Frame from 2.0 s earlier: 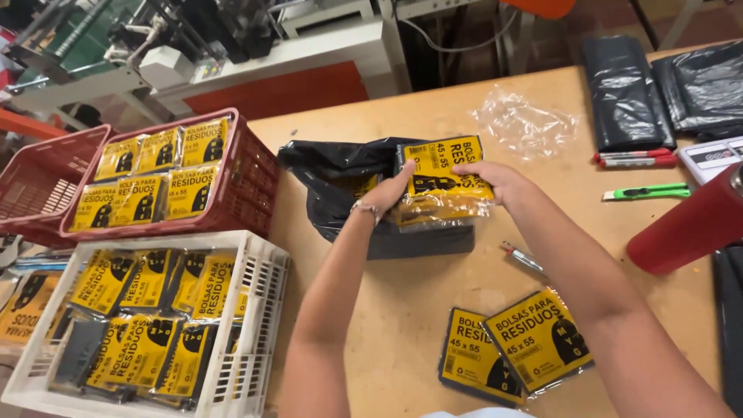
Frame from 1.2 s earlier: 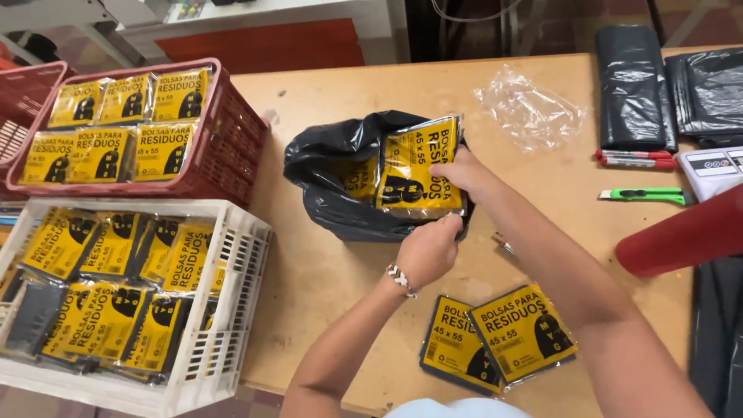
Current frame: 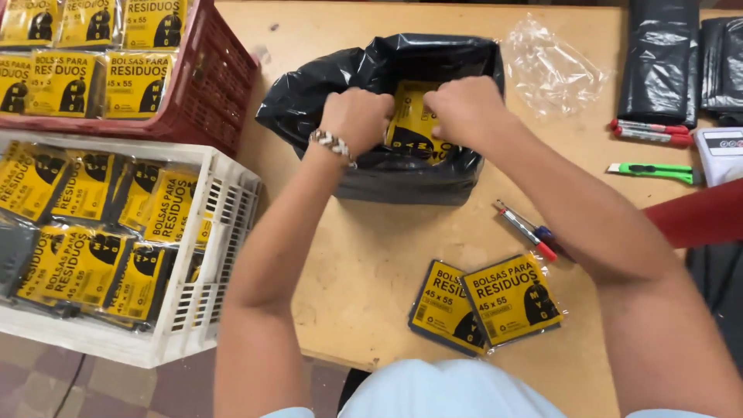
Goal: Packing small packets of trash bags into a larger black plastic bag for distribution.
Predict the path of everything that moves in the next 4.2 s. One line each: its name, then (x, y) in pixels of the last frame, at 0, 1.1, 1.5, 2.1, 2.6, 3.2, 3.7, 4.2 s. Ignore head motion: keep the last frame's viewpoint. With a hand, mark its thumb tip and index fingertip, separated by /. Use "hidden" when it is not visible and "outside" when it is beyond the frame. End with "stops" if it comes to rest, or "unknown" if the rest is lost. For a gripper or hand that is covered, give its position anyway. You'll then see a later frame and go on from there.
black plastic bag: (383, 128) (401, 142) (370, 157) stops
left hand: (377, 111)/(377, 123) (304, 137)/(303, 129) (346, 214)/(311, 215) (250, 331)/(244, 317) (109, 258)/(101, 254) (102, 249)/(95, 246) (19, 184)/(25, 204) outside
right hand: (436, 131)/(435, 111) (494, 128)/(504, 117) unknown

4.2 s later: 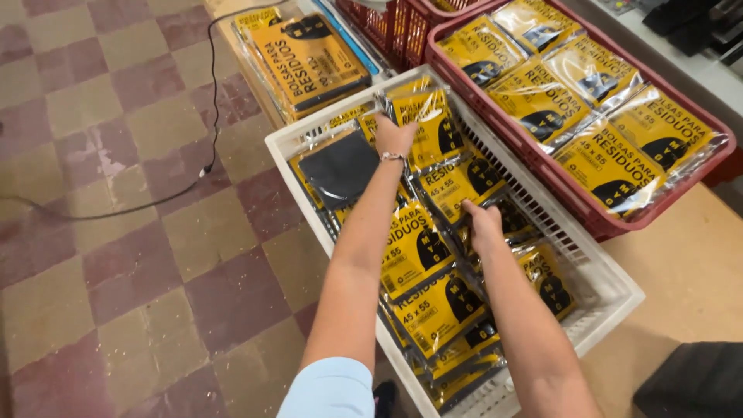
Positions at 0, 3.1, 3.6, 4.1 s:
left hand: (418, 127)/(389, 114) outside outside outside

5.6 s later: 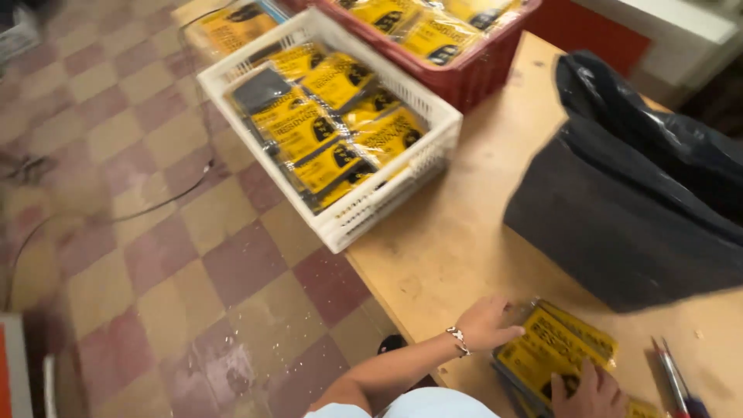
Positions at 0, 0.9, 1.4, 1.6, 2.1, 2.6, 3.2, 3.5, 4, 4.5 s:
yellow trash bag packet: (548, 354) hidden hidden hidden (550, 350) (550, 362) (481, 334) (450, 311) (448, 300) (448, 300)
yellow trash bag packet: (583, 329) (583, 329) (583, 329) (583, 329) (583, 329) (583, 329) (583, 329) (583, 329) (570, 346) (541, 343)
left hand: (521, 328)/(511, 307) (192, 343)/(339, 291) (229, 310)/(326, 243) (346, 303)/(367, 318) (477, 339)/(459, 340) (533, 350)/(510, 327) (462, 325)/(462, 312) (433, 299)/(428, 285) (533, 343)/(520, 320) (521, 337)/(511, 312)
right hand: (555, 377)/(588, 362) (511, 274)/(459, 238) unknown

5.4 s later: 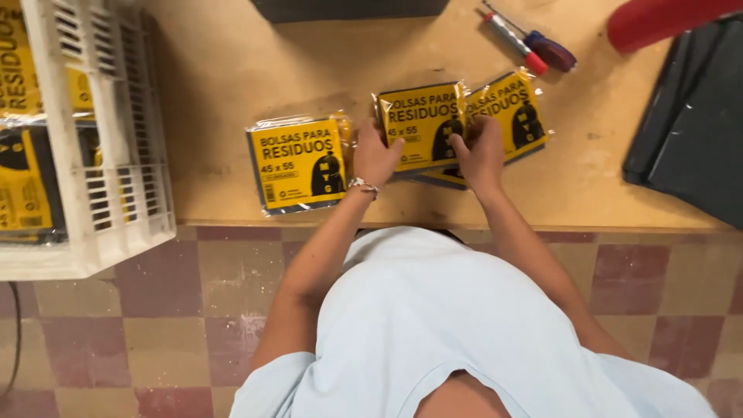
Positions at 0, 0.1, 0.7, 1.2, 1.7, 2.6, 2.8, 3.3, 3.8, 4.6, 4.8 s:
yellow trash bag packet: (441, 176) (441, 176) (441, 176) (441, 176) (458, 131) (372, 142) (333, 186) (439, 133) hidden hidden hidden
yellow trash bag packet: (511, 116) (511, 116) (495, 124) (313, 164) (295, 162) stops
yellow trash bag packet: (420, 125) (427, 130) (300, 158) hidden hidden hidden hidden hidden hidden hidden hidden
yellow trash bag packet: hidden hidden hidden hidden hidden hidden (229, 105) (460, 152) (471, 135) stops
bundle of yellow trash bag packets: hidden hidden hidden hidden hidden hidden hidden outside outside (307, 176) (408, 172)
left hand: (404, 141)/(378, 121) (408, 139)/(391, 128) (470, 133)/(451, 131) (283, 170)/(275, 154) (173, 175)/(139, 157) outside (159, 117)/(185, 110) outside outside (265, 169)/(244, 141) (377, 168)/(380, 164)
right hand: (454, 134)/(474, 123) (458, 128)/(474, 119) (528, 121)/(533, 125) (356, 160)/(367, 143) (470, 142)/(488, 141) (396, 148)/(401, 144) (362, 180)/(359, 169) (484, 136)/(488, 125) (507, 122)/(510, 127) (366, 160)/(367, 173) (454, 156)/(448, 161)

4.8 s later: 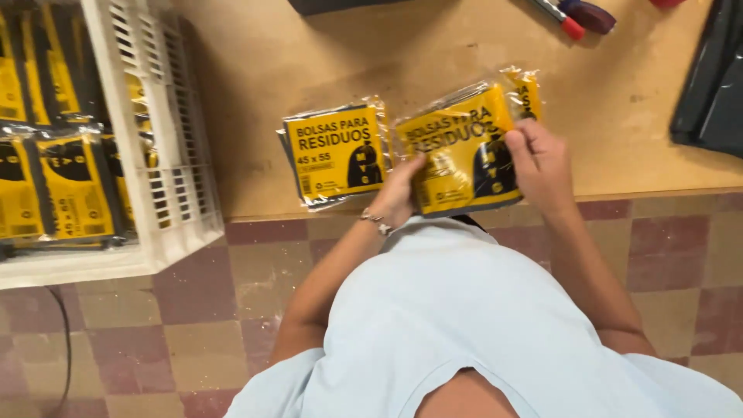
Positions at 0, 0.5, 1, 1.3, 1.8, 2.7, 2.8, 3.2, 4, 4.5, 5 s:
black plastic bag: (342, 6) (342, 6) (342, 6) (342, 6) (342, 6) (342, 6) (342, 6) (342, 6) (342, 6) outside outside
bundle of yellow trash bag packets: (459, 151) (504, 125) (496, 127) (498, 132) (374, 150) (365, 156) (378, 135) (403, 122) (447, 128) (455, 125) (458, 122)
left hand: (431, 148)/(428, 147) (491, 148)/(466, 139) (478, 145)/(457, 144) (476, 154)/(449, 145) (339, 161)/(313, 146) (344, 175)/(322, 143) (350, 161)/(322, 116) (382, 147)/(351, 78) (440, 124)/(429, 116) outside outside
right hand: (510, 129)/(503, 135) (553, 103)/(552, 108) (542, 95)/(540, 98) (502, 129)/(525, 111) (388, 155)/(396, 135) (360, 176)/(375, 152) (385, 161)/(393, 134) (433, 91)/(427, 89) (448, 138)/(454, 131) (461, 136)/(467, 129) (465, 133)/(470, 123)

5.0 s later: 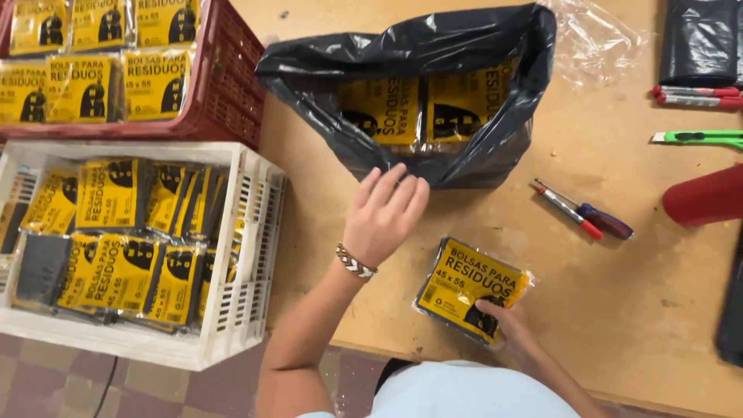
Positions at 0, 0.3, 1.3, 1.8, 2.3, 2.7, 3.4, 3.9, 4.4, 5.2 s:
black plastic bag: (418, 99) (418, 99) (418, 99) (418, 99) (418, 99) (418, 99) (415, 114) (417, 109) (424, 102) (434, 108)
bundle of yellow trash bag packets: (472, 290) (474, 287) (490, 274) (488, 275) (488, 276) (475, 284) (481, 284) stops
left hand: (417, 183)/(421, 187) (375, 232)/(373, 228) (352, 168)/(335, 127) (355, 180)/(341, 142) (354, 178)/(342, 156) (445, 264)/(443, 237) (430, 169)/(426, 174) (436, 170)/(434, 175) (491, 133)/(487, 134) (458, 177)/(456, 176)
right hand: (476, 303)/(484, 293) (464, 301)/(489, 288) (494, 293)/(495, 276) (492, 294)/(494, 277) (491, 295)/(493, 277) (479, 296)/(486, 277) (474, 169)/(481, 170) (472, 164)/(478, 166) (494, 160)/(494, 163) (495, 153)/(492, 135)

